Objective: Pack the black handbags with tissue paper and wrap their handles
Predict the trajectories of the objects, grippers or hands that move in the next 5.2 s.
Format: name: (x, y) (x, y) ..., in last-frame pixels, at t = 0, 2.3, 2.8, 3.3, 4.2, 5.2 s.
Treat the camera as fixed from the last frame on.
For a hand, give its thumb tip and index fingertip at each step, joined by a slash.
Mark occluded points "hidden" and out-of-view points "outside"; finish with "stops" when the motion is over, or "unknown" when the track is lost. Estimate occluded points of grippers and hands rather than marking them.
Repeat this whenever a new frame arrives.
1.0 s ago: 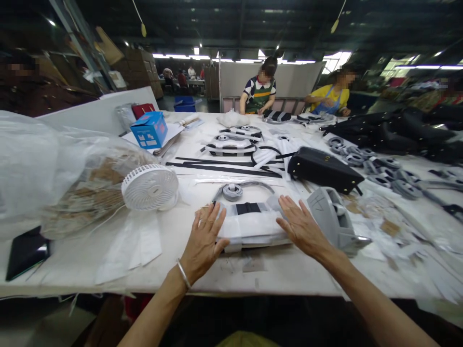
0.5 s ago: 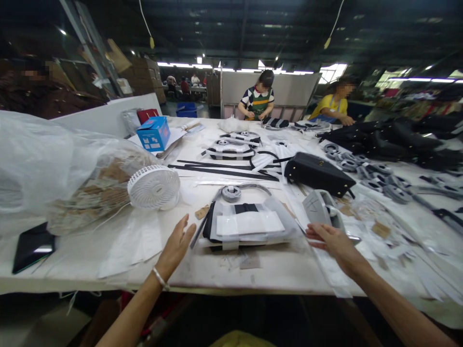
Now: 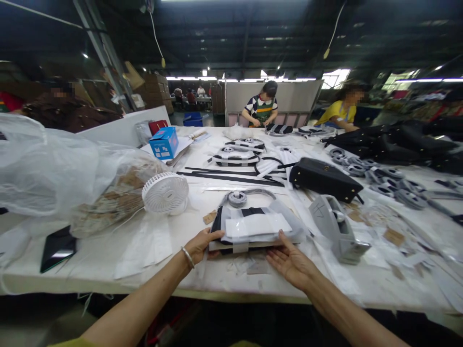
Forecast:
black handbag wrapped in white tissue: (252, 226) (236, 149) stops
black handbag with gold clasp: (325, 180) (321, 173) (334, 166) (297, 148) (243, 225) (247, 219)
left hand: (226, 232)/(221, 233) (233, 198)/(236, 198) unknown
right hand: (278, 233)/(274, 239) (296, 175)/(298, 161) (335, 158)/(338, 161) (300, 155)/(289, 148) unknown

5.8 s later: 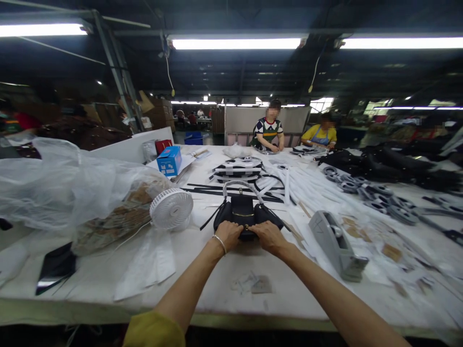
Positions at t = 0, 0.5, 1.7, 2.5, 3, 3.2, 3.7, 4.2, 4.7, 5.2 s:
black handbag with gold clasp: (246, 220) (242, 240) (247, 234) (258, 241) (243, 231) stops
left hand: (245, 245)/(246, 234) (241, 254)/(233, 241) (230, 223)/(232, 218) (248, 244)/(240, 236) (232, 239)/(226, 237) (231, 239)/(226, 237) (230, 240)/(224, 236) stops
right hand: (258, 239)/(249, 230) (258, 263)/(249, 242) (269, 244)/(256, 230) (274, 257)/(265, 239) (266, 225)/(264, 221) (268, 220)/(265, 217) (257, 221)/(257, 223) (254, 233)/(253, 234) (256, 236)/(253, 236) (259, 240)/(257, 238)

